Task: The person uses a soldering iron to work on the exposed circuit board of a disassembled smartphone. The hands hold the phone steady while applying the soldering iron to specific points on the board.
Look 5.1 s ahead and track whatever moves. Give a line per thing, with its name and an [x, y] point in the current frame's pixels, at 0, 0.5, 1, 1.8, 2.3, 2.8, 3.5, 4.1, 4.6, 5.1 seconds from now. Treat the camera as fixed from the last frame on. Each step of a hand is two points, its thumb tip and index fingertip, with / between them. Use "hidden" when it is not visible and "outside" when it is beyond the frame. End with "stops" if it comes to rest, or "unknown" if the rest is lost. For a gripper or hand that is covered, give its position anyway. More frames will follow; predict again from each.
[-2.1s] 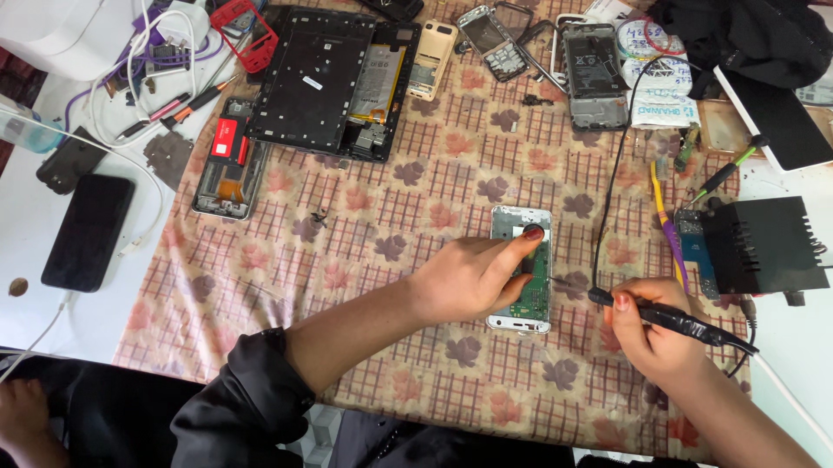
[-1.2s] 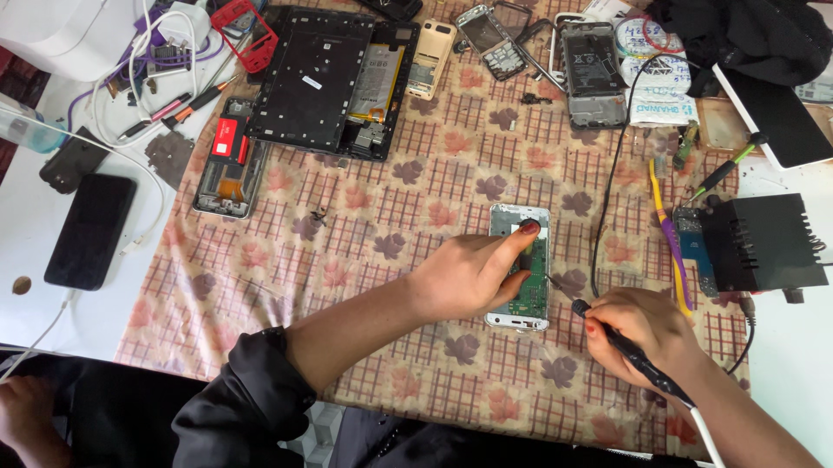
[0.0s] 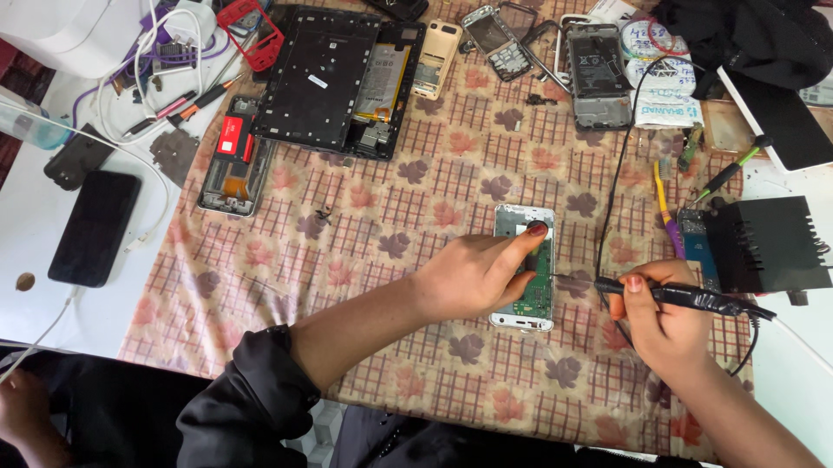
black soldering iron: [664, 294] [656, 303] [644, 313] [664, 293] [661, 299] [657, 308] [630, 344] [577, 386] [560, 398] [560, 396]
left hand: [528, 274]/[538, 228] [529, 273]/[538, 228] [528, 272]/[537, 227] [530, 272]/[539, 232] [529, 271]/[538, 229] [529, 271]/[537, 228] [529, 274]/[538, 233] [529, 275]/[540, 235] [531, 274]/[539, 234] [532, 278]/[547, 254]
right hand: [633, 284]/[634, 281] [624, 292]/[629, 288] [614, 293]/[621, 292] [633, 285]/[632, 285] [630, 288]/[631, 289] [621, 296]/[625, 291] [592, 321]/[606, 318] [560, 362]/[574, 355] [557, 369]/[563, 370] [553, 366]/[562, 369]

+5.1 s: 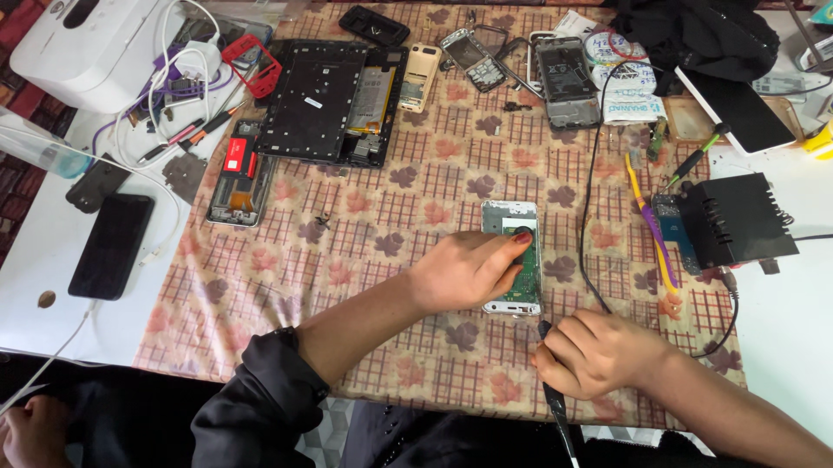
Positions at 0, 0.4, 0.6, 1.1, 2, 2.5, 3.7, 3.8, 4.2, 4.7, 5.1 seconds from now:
black soldering iron: [551, 374] [609, 323] [640, 281] [637, 283] [629, 294] [592, 340] [557, 365] [556, 364] [593, 339] [641, 287] [638, 287]
left hand: [516, 264]/[525, 235] [517, 264]/[527, 236] [517, 263]/[527, 229] [514, 260]/[522, 220] stops
right hand: [542, 347]/[551, 348] [586, 307]/[590, 308] [609, 271]/[608, 274] [609, 274]/[608, 273] [595, 280]/[599, 278] [566, 322]/[579, 317] [543, 351]/[556, 345] [544, 352]/[556, 344] [575, 319]/[575, 323] [611, 279]/[610, 277] [613, 277]/[611, 277]

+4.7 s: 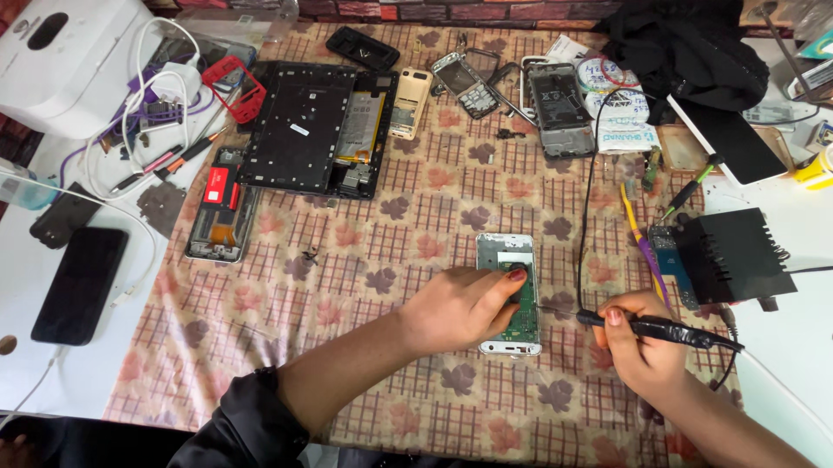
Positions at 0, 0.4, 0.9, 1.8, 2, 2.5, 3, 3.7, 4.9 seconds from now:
black soldering iron: [642, 326] [639, 326] [631, 332] [643, 302] [641, 302] [641, 312] [645, 314] [644, 320] [627, 336]
right hand: [611, 317]/[610, 314] [613, 315]/[611, 314] [602, 321]/[604, 318] [621, 291]/[617, 299] [618, 295]/[613, 299] [615, 303]/[611, 306] [618, 305]/[615, 308] [616, 310]/[612, 312] [597, 328]/[598, 322]

